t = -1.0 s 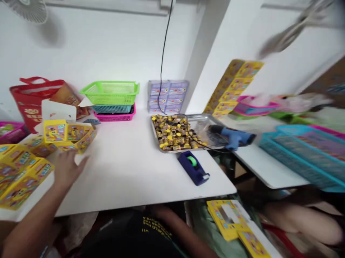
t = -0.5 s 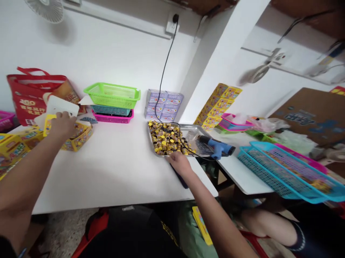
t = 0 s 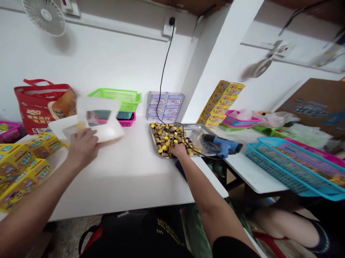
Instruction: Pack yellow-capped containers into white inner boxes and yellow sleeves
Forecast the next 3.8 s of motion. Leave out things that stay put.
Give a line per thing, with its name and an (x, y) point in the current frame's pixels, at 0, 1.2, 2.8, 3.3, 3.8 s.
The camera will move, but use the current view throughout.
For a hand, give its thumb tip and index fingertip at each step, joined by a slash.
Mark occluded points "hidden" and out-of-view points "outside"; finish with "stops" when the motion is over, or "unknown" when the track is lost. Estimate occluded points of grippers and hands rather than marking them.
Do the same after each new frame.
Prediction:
yellow display box with white interior and window lid: (101, 129) (132, 152) (136, 157) stops
handful of yellow-capped containers: hidden (157, 147) hidden hidden (129, 169)
left hand: (101, 143)/(95, 145) (122, 149)/(119, 153) (125, 156)/(127, 150) stops
right hand: (168, 152)/(173, 146) (152, 146)/(156, 144) (125, 165)/(125, 163) (127, 169)/(126, 169) (127, 172)/(128, 168)

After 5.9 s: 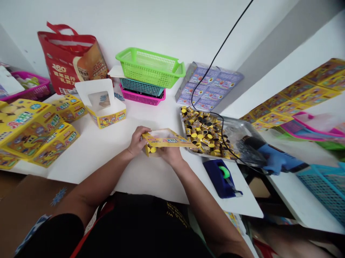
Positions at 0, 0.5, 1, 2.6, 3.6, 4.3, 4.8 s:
left hand: (149, 139)/(151, 135) (150, 140)/(151, 134) (149, 139)/(150, 134) (142, 131)/(144, 129) (147, 135)/(150, 132) stops

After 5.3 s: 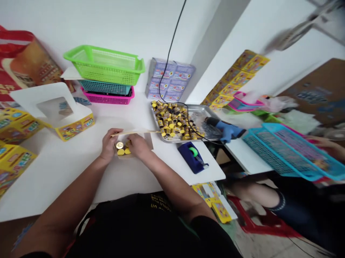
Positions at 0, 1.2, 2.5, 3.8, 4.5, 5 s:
right hand: (130, 143)/(128, 139) (174, 132)/(176, 131) (152, 142)/(149, 144) (165, 133)/(166, 130) (135, 143)/(133, 139) (160, 124)/(160, 123)

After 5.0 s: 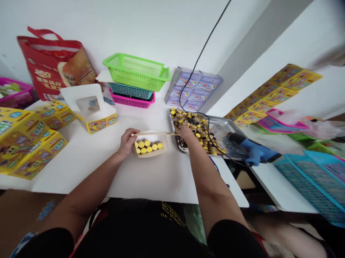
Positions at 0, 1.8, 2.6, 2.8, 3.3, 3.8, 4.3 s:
yellow-capped container: hidden (154, 142) (143, 141) (140, 141) (135, 140) stops
yellow-capped container: hidden hidden hidden hidden hidden (185, 149) (157, 144)
right hand: (177, 131)/(176, 130) (148, 146)/(152, 141) (136, 139)/(137, 137) (136, 141)/(136, 138) (185, 140)/(189, 138) (189, 147)/(183, 135) (153, 144)/(158, 142)

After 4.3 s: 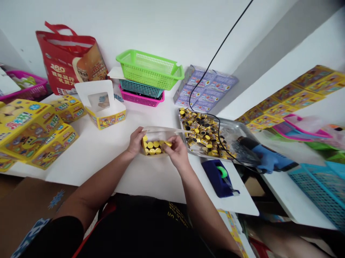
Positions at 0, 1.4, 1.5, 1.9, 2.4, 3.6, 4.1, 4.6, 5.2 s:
yellow-capped container: hidden hidden hidden (205, 140) (154, 138) hidden hidden hidden hidden
yellow-capped container: hidden hidden hidden hidden hidden (202, 137) (157, 136) hidden hidden
right hand: (163, 143)/(168, 142) (196, 143)/(198, 141) (191, 143)/(195, 140) (193, 134)/(199, 136) (152, 139)/(156, 136) (191, 136)/(195, 136) (160, 138)/(157, 133) (168, 140)/(165, 139) (189, 137)/(190, 135)

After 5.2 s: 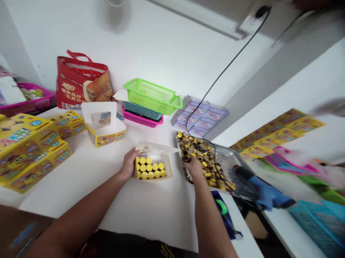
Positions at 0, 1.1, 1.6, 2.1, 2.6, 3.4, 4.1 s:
yellow display box with white interior and window lid: (153, 164) (156, 169) (157, 169) (157, 171) stops
yellow-capped container: (187, 159) (159, 163) hidden hidden hidden hidden hidden
yellow-capped container: hidden hidden hidden hidden hidden (180, 173) (173, 163)
left hand: (139, 149)/(140, 151) (144, 153)/(142, 158) (144, 154)/(144, 157) (142, 153)/(144, 157) (141, 155)/(148, 160) (147, 155)/(145, 161) (160, 173)/(162, 176)
right hand: (186, 161)/(187, 159) (161, 165)/(160, 164) (163, 167)/(159, 166) (199, 157)/(197, 154) (189, 155)/(186, 151) (175, 174)/(179, 170) (175, 168)/(172, 161)

